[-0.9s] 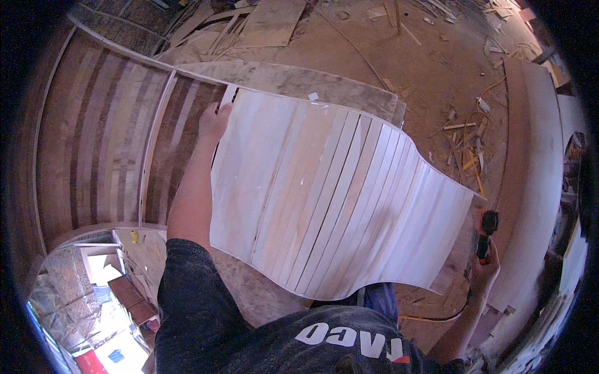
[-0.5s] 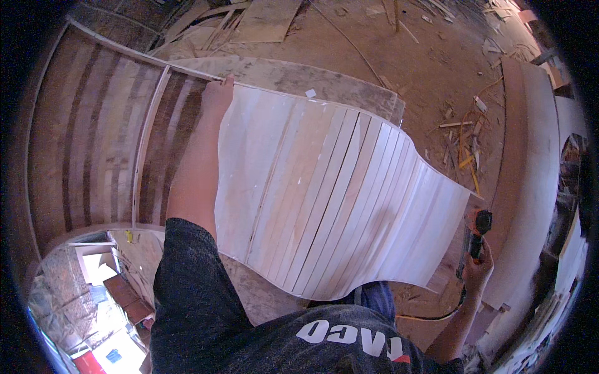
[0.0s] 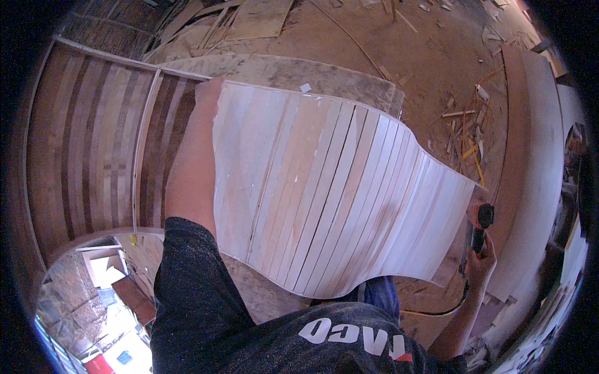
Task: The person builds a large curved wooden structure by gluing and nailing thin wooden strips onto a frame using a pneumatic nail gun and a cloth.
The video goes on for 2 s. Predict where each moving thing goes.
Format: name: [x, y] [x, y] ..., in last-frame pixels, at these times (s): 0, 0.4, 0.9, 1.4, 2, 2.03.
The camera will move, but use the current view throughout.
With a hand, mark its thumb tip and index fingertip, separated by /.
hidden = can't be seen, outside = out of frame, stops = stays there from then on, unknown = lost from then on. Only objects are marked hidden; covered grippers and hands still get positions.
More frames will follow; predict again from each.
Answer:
orange and black pneumatic nail gun: [480, 223] [479, 223] [484, 221] [510, 208] [485, 66] [471, 58]
thin pale wooden strip: [216, 120] [212, 120] [211, 121] [211, 129] [224, 89] [223, 91]
left hand: [222, 79]/[215, 86] [221, 77]/[213, 83] [225, 82]/[217, 93] [224, 96]/[217, 102] stops
right hand: [472, 249]/[485, 231] [471, 250]/[484, 232] [473, 250]/[485, 232] [504, 234]/[520, 216] [486, 87]/[491, 82] [475, 75]/[480, 70]

